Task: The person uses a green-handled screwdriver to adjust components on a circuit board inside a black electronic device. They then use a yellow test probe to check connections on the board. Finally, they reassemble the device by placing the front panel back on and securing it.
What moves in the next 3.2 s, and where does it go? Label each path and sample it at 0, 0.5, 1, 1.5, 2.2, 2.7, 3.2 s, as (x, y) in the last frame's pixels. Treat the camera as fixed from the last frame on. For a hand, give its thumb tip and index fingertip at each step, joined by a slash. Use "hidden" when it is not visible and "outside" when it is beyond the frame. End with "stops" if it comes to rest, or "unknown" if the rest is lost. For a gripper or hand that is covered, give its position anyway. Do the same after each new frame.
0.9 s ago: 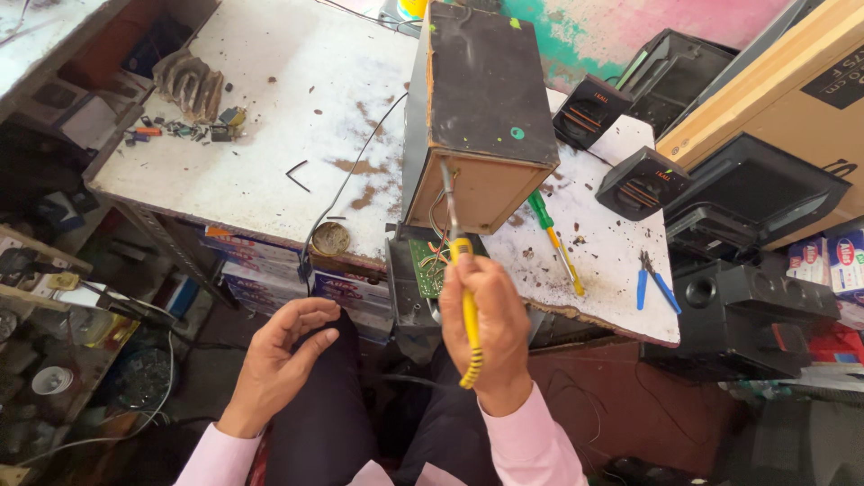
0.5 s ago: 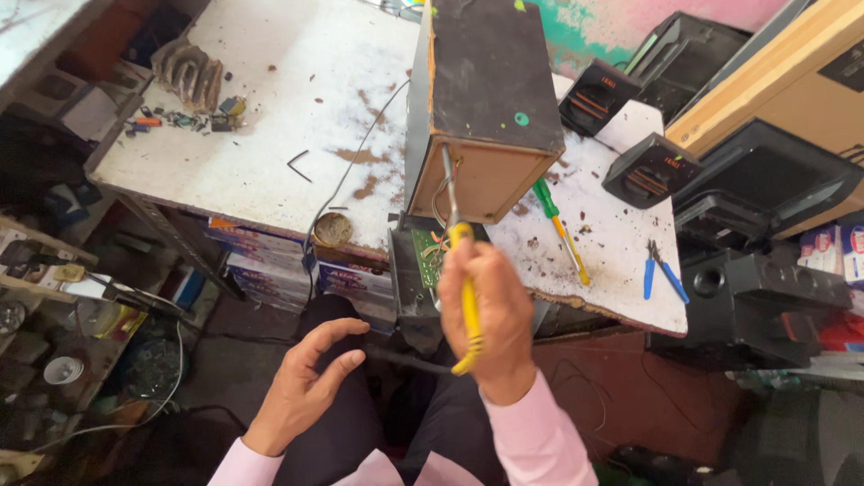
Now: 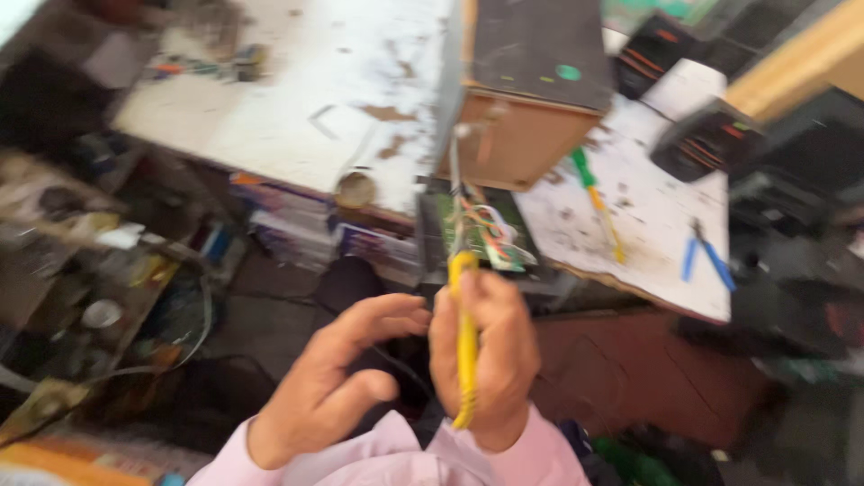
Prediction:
yellow soldering iron: (464, 277) (206, 113) (205, 97) stops
black front panel with circuit board: (483, 238) (483, 238) (481, 238) (527, 175) (528, 146) stops
left hand: (394, 374)/(406, 308) (212, 135)/(205, 128) (347, 212)/(330, 162) (472, 185)/(467, 139) (482, 148)/(464, 99) (474, 151)/(456, 84) (481, 161)/(450, 84)
right hand: (442, 285)/(464, 275) (414, 316)/(421, 309) (526, 272)/(554, 237) (563, 194)/(583, 168) (566, 159)/(600, 129) (549, 166)/(578, 123) (536, 162)/(557, 133)

